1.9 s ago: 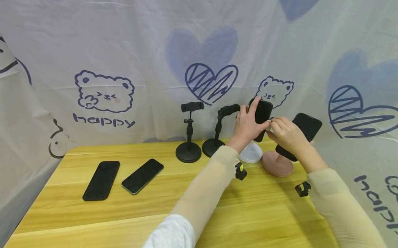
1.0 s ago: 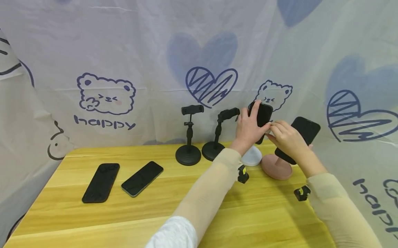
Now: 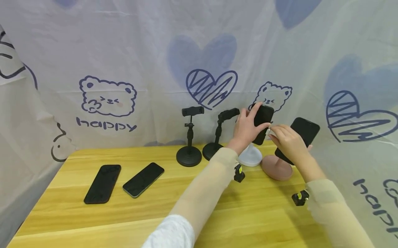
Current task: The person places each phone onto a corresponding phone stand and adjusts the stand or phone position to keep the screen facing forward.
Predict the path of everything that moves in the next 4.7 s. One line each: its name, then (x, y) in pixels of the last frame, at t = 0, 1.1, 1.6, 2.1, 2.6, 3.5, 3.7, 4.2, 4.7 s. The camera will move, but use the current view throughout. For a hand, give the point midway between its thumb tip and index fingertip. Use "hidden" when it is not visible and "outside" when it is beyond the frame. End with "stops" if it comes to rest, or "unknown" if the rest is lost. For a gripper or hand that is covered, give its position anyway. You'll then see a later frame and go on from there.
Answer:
left hand: (261, 114) (253, 125) (247, 133) (239, 136) (228, 144) (192, 143) (183, 142) (165, 144) (155, 153)
right hand: (265, 131) (265, 130) (261, 132) (257, 134) (246, 136) (232, 124) (232, 122) (230, 120) (230, 117)

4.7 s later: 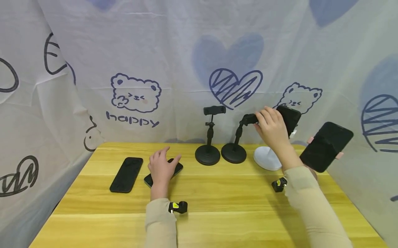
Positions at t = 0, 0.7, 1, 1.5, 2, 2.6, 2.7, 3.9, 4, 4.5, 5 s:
black smartphone with gray-blue edges: (164, 173) (164, 173) (164, 173) (164, 173) (164, 173) (163, 173) (164, 173) (162, 166) (162, 165) (162, 158) (164, 153)
left hand: (175, 149) (173, 154) (171, 161) (167, 167) (168, 167) (167, 169) (168, 169) (167, 161) (167, 160) (166, 155) (168, 149)
right hand: (251, 118) (248, 119) (247, 119) (244, 120) (244, 120) (248, 120) stops

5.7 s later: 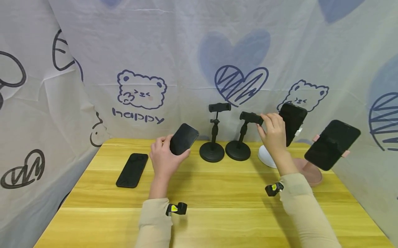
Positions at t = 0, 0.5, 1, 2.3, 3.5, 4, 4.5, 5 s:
black smartphone with gray-blue edges: (180, 143) (188, 141) (194, 142) (216, 142) (229, 139) (238, 134) (243, 129) (249, 123)
black phone stand with tilted clamp: (243, 132) (243, 132) (243, 132) (243, 132) (243, 132) (244, 149) stops
left hand: (182, 142) (190, 140) (196, 140) (216, 138) (229, 135) (236, 132) (241, 129) (248, 123)

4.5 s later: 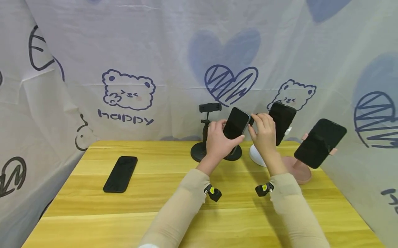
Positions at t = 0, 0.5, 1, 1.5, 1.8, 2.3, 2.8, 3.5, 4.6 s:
black smartphone with gray-blue edges: (234, 130) (240, 123) (242, 120) (242, 117) stops
left hand: (232, 129) (238, 123) (241, 119) (241, 116) stops

